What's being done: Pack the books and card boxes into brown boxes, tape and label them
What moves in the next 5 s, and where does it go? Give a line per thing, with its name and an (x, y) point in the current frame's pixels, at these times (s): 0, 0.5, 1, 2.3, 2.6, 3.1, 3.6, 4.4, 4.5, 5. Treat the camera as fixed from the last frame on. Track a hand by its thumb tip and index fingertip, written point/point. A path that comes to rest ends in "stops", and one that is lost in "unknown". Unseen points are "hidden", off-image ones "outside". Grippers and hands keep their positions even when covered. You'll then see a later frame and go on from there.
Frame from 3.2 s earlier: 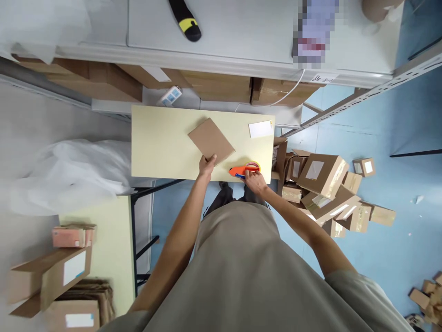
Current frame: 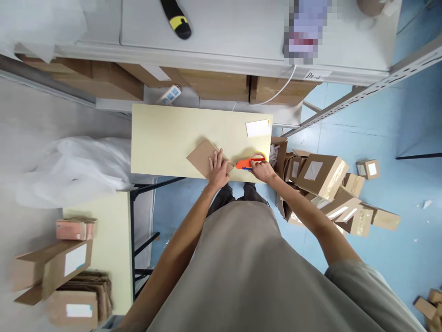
small brown cardboard box: (208, 160) (208, 162) (212, 172) (213, 165) (211, 150) stops
orange and blue tape dispenser: (251, 162) (272, 143) (259, 89) (227, 8) stops
left hand: (225, 175)/(230, 164) (228, 179)/(232, 169) (249, 96)/(250, 100) (212, 140)/(208, 150) (193, 136)/(191, 140) (197, 151)/(197, 154) (197, 154)/(198, 155) (221, 146)/(221, 138) (237, 143)/(237, 134) (252, 140)/(245, 130)
right hand: (250, 171)/(252, 163) (270, 149)/(278, 143) (259, 108)/(266, 92) (235, 173)/(222, 177) (232, 160)/(225, 162) (226, 151)/(232, 164) (230, 155)/(232, 158) (263, 144)/(263, 146) (267, 138)/(267, 140) (266, 134)/(266, 132)

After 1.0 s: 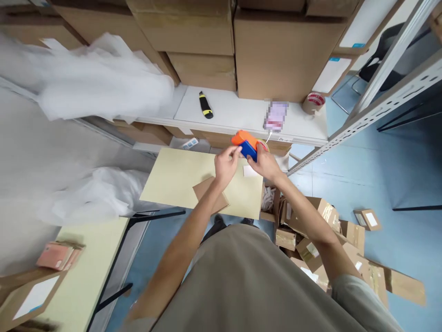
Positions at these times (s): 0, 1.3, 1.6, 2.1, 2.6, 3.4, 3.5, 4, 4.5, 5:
small brown cardboard box: (210, 195) (213, 198) (213, 184) stops
orange and blue tape dispenser: (249, 145) (233, 111) stops
left hand: (239, 149)/(241, 151) (216, 177)/(211, 184) (201, 172)/(200, 176) (202, 185)/(201, 188) (202, 187)/(202, 188) (221, 181)/(223, 175) (235, 180)/(235, 173) (248, 179)/(243, 171) (245, 176)/(241, 169) (243, 169)/(244, 169)
right hand: (248, 155)/(254, 147) (231, 206)/(219, 210) (229, 193)/(223, 195) (225, 185)/(229, 197) (228, 188)/(229, 193) (256, 182)/(257, 185) (259, 178)/(260, 180) (260, 175)/(261, 174) (259, 173)/(260, 177) (259, 169)/(260, 175)

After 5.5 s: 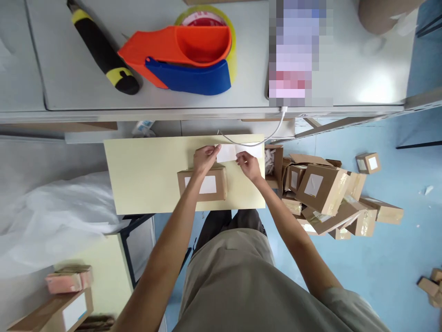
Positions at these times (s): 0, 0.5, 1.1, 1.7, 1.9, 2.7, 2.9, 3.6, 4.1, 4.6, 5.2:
white adhesive label: (228, 152) (224, 154) (224, 154) (203, 186) (216, 210) (235, 251) (208, 266) (228, 278) (269, 232) (346, 214) (348, 206)
white label backing paper: hidden hidden hidden hidden hidden hidden hidden hidden (236, 214) (259, 192) (295, 174)
left hand: (219, 144)/(218, 152) (213, 147)/(213, 151) (212, 148)/(214, 153) (198, 199)/(202, 194) (206, 233)/(202, 214) (214, 286)/(213, 270) (212, 283)/(210, 273) (227, 273)/(225, 274) (220, 219)/(219, 219) (252, 195)/(254, 196) (292, 177)/(291, 176)
right hand: (235, 154)/(233, 158) (237, 143)/(235, 156) (237, 144)/(235, 156) (215, 176)/(213, 190) (200, 223)/(207, 205) (218, 266)/(219, 249) (219, 278)/(227, 279) (230, 277)/(232, 271) (292, 239)/(287, 234) (365, 220)/(348, 219) (364, 210)/(348, 210)

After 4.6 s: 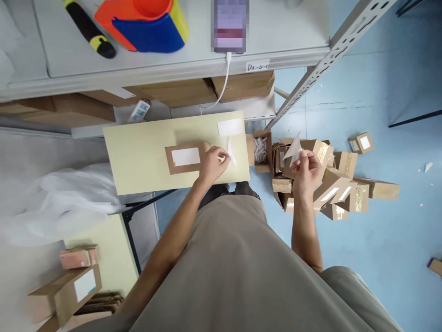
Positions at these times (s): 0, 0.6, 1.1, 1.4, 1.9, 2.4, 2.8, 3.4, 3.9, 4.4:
white adhesive label: (294, 148) (299, 147) (297, 147) (275, 143) (230, 156) (165, 164) (150, 166) (180, 164) (189, 157) (189, 157)
white label backing paper: (230, 151) (270, 142) (271, 143) hidden hidden hidden hidden hidden hidden hidden
left hand: (226, 156)/(227, 157) (267, 144)/(268, 145) (264, 140)/(265, 140) (260, 140)/(254, 146) (217, 157)/(213, 161) (144, 168)/(149, 171) (127, 170)/(135, 173) (167, 164)/(171, 168) (175, 160)/(179, 162) (175, 160)/(178, 161)
right hand: (306, 148)/(300, 157) (312, 146)/(305, 155) (308, 145)/(300, 154) (277, 149)/(273, 157) (217, 170)/(217, 171) (188, 162)/(197, 164) (162, 167)/(175, 172) (188, 161)/(199, 168) (202, 158)/(204, 162) (203, 158)/(205, 160)

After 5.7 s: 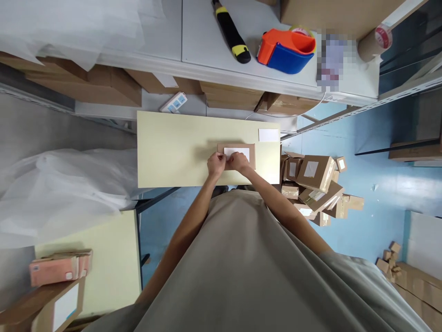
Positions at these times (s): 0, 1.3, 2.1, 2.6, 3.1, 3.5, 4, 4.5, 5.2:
small brown cardboard box: (236, 156) (236, 156) (233, 153) (232, 166) (261, 168) (321, 177) (353, 188) (343, 182) (343, 186)
white adhesive label: (237, 154) (237, 155) hidden hidden hidden hidden (354, 201) (346, 199) hidden
left hand: (223, 156)/(225, 157) (224, 163)/(218, 159) (221, 163)/(219, 162) (220, 172)/(216, 170) (253, 172)/(245, 174) (314, 182)/(305, 183) (355, 201)/(347, 202) (344, 202)/(336, 200) (317, 197)/(313, 197)
right hand: (229, 160)/(229, 162) (240, 160)/(243, 168) (253, 154)/(254, 151) (248, 176)/(251, 167) (285, 175)/(282, 171) (351, 182)/(342, 178) (372, 179)/(367, 174) (355, 174)/(350, 173) (335, 180)/(328, 173)

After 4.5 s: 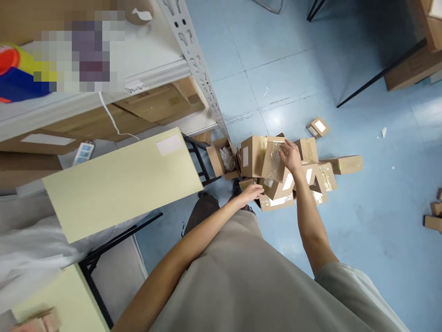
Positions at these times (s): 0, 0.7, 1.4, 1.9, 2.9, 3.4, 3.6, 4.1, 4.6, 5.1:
white adhesive label: (288, 181) hidden hidden hidden hidden hidden hidden (263, 171) stops
left hand: (268, 191)/(264, 190) (179, 213)/(186, 211) outside outside outside outside outside outside outside outside
right hand: (278, 149)/(277, 148) (187, 186)/(187, 178) outside outside outside/(29, 325) outside/(32, 330) outside outside outside outside/(3, 242)

